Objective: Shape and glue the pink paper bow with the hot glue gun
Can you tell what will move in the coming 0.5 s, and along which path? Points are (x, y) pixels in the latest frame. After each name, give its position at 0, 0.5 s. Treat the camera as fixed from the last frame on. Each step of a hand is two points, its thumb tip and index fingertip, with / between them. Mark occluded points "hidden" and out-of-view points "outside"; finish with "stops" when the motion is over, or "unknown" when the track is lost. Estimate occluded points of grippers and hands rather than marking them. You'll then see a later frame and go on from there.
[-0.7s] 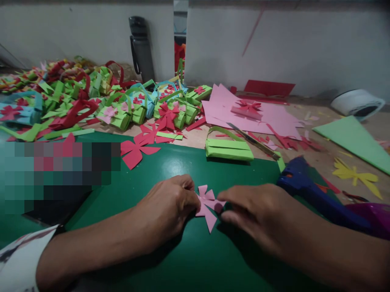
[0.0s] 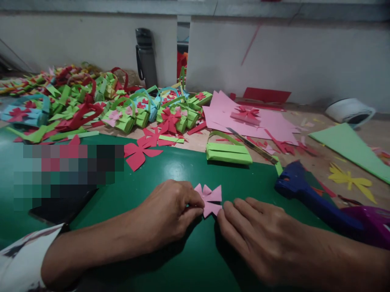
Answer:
pink paper bow: (208, 201) (204, 193)
left hand: (199, 210)/(198, 223) (195, 192)/(200, 193)
right hand: (231, 232)/(220, 222) (228, 201)/(225, 199)

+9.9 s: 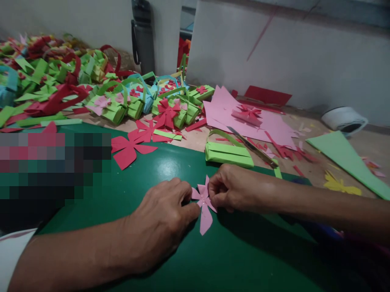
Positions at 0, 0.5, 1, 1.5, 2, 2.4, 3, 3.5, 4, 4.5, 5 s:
left hand: (187, 211)/(189, 221) (189, 211)/(190, 219) (189, 211)/(190, 219) (189, 211)/(190, 218) (189, 210)/(189, 219) (189, 210)/(188, 218) (190, 210)/(188, 219) (194, 210)/(192, 218) (195, 213)/(192, 222) (195, 217)/(193, 225) (198, 216)/(192, 226)
right hand: (220, 203)/(219, 209) (217, 205)/(217, 208) (214, 206)/(217, 208) (213, 203)/(215, 207) (214, 201)/(210, 202) (216, 202)/(214, 206) (214, 198)/(216, 204) (232, 237)/(222, 237) (223, 215)/(214, 223) (214, 213)/(213, 226) (212, 216)/(208, 228)

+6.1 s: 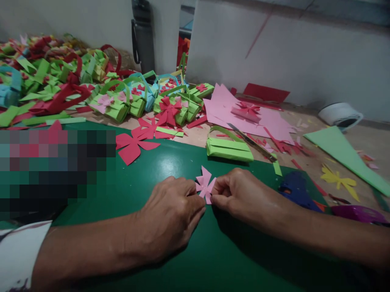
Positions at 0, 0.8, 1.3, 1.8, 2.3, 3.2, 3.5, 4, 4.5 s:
left hand: (203, 208)/(199, 215) (201, 207)/(199, 214) (201, 206)/(198, 214) (201, 207)/(197, 215) (201, 207)/(199, 213) (205, 212)/(208, 201) (206, 215)/(207, 202) (205, 213)/(208, 201) (194, 187)/(197, 189)
right hand: (218, 198)/(222, 208) (219, 197)/(218, 206) (220, 199)/(219, 207) (221, 200)/(222, 208) (222, 201)/(222, 208) (218, 197)/(218, 204) (232, 197)/(216, 199) (231, 201)/(211, 201) (223, 205)/(212, 203)

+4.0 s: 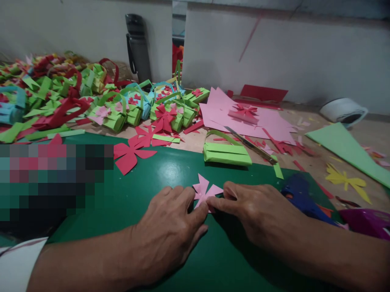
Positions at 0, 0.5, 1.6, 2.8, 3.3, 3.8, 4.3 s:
pink paper bow: (205, 193) (203, 194) (208, 181) (206, 193) (212, 199) (219, 202) (216, 205)
left hand: (202, 222)/(206, 209) (189, 195)/(193, 197) (203, 194)/(199, 177) (213, 182)/(201, 193) (219, 191)/(207, 202) (218, 200)/(211, 208) (215, 207)/(214, 220)
right hand: (230, 208)/(209, 209) (221, 212)/(210, 210) (221, 195)/(205, 199) (227, 203)/(211, 190) (226, 191)/(224, 160) (227, 195)/(222, 166) (226, 195)/(220, 169)

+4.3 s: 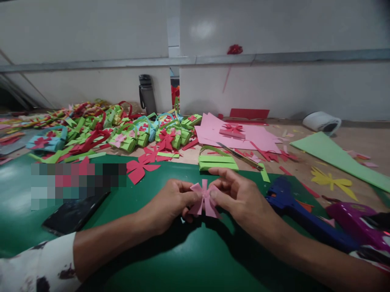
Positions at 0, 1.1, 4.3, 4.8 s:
pink paper bow: (204, 198) (203, 185) stops
blue hot glue gun: (296, 210) (304, 220) hidden hidden
left hand: (203, 199)/(203, 209) (205, 184)/(207, 190) stops
right hand: (210, 189)/(207, 172) (310, 206)/(306, 193) unknown

